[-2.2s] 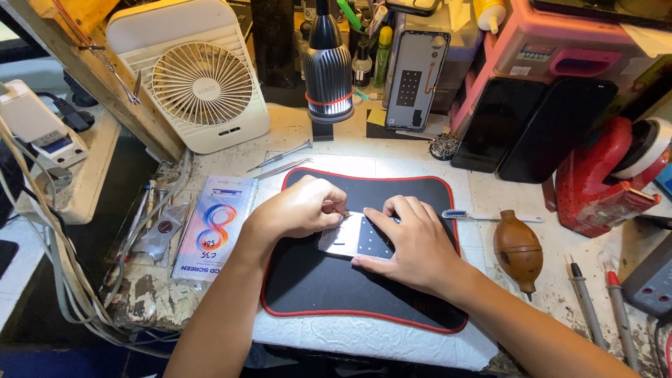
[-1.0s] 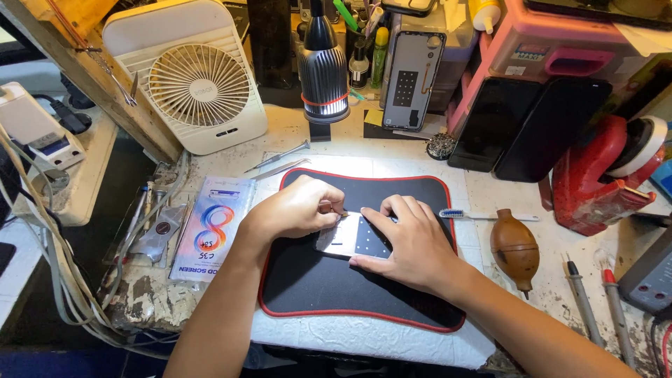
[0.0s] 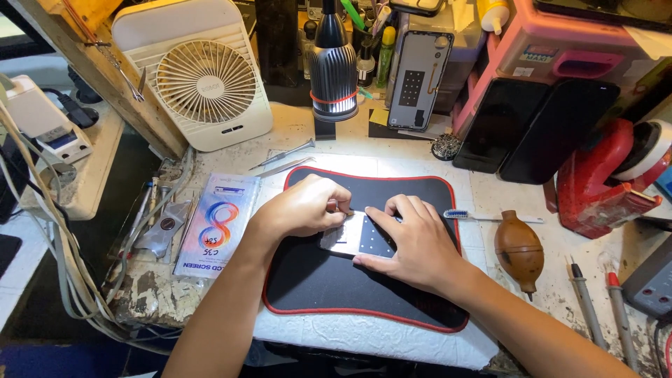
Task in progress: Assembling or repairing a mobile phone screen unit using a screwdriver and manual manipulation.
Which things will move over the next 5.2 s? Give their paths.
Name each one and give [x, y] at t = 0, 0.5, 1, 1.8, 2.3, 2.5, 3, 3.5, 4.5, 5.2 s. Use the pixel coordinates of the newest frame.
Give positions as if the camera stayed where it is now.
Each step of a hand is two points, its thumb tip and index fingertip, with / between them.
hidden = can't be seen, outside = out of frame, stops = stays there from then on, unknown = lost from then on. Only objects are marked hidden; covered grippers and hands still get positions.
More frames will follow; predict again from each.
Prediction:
thin metal precision blade tool: [343, 211] [344, 211] [345, 211] [344, 210] [345, 210] [340, 202] [332, 181] [323, 179] [315, 187] [306, 173]
left hand: [341, 217]/[347, 217] [344, 216]/[348, 217] [340, 215]/[344, 213] [344, 215]/[349, 215] [342, 213]/[346, 211] [341, 200]/[343, 199] [333, 182]/[335, 182] [322, 177]/[324, 180] [333, 155]/[341, 152] [319, 139]/[334, 142]
right hand: [359, 258]/[372, 215] [359, 258]/[372, 215] [359, 259]/[372, 214] [359, 258]/[372, 214] [359, 258]/[372, 213] [371, 233]/[373, 207] [363, 211]/[367, 213] [363, 208]/[367, 202] [368, 288]/[346, 293] [370, 268]/[375, 216]

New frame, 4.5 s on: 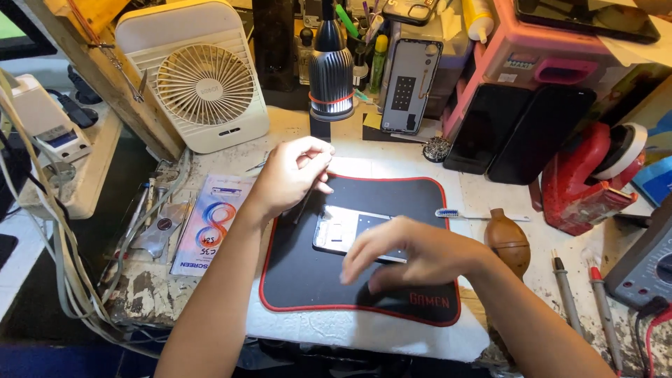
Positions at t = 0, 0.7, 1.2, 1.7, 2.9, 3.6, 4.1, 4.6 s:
phone frame with dotted black panel: [362, 234] [363, 236] [349, 237] [352, 238] [370, 250] stops
thin metal precision blade tool: [312, 187] [303, 173] [315, 153] [325, 166] [348, 233] [349, 232] [348, 224] [349, 225]
left hand: [329, 156]/[337, 153] [316, 141]/[330, 143] [314, 158]/[327, 149] [318, 169]/[327, 166] [343, 235]/[347, 233] [345, 233]/[344, 236] [343, 229]/[338, 233] [344, 230]/[335, 236]
right hand: [365, 281]/[344, 285] [365, 265]/[370, 216] [339, 266]/[375, 235] [338, 266]/[377, 231] [376, 239]/[376, 227] stops

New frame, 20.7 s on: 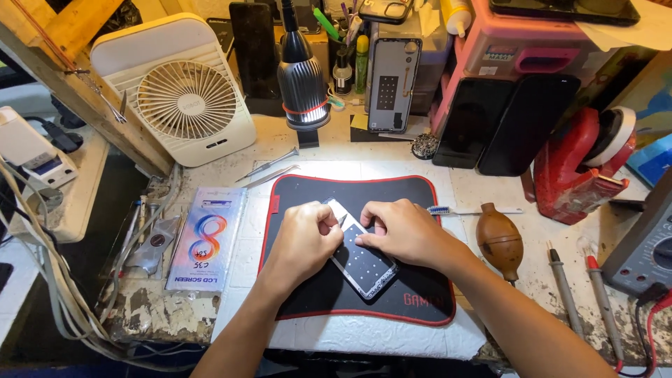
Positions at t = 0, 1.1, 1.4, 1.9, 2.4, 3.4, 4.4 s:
thin metal precision blade tool: [341, 222] [344, 226] [344, 227] [338, 220] [333, 211] [374, 193] [361, 194]
white toothbrush with blue bristles: [474, 212] [474, 212] [474, 212] [474, 212] [474, 212] [474, 212] [370, 228]
left hand: [335, 228]/[333, 234] [338, 234]/[333, 239] [339, 235]/[333, 240] [333, 225]/[328, 233] [332, 216]/[329, 220] [251, 183]/[259, 199] [334, 256]/[339, 265]
right hand: [364, 237]/[365, 227] [363, 239]/[365, 228] [362, 239]/[364, 227] [362, 238]/[362, 227] [363, 236]/[362, 227] [380, 198]/[380, 197] [381, 226]/[362, 204]

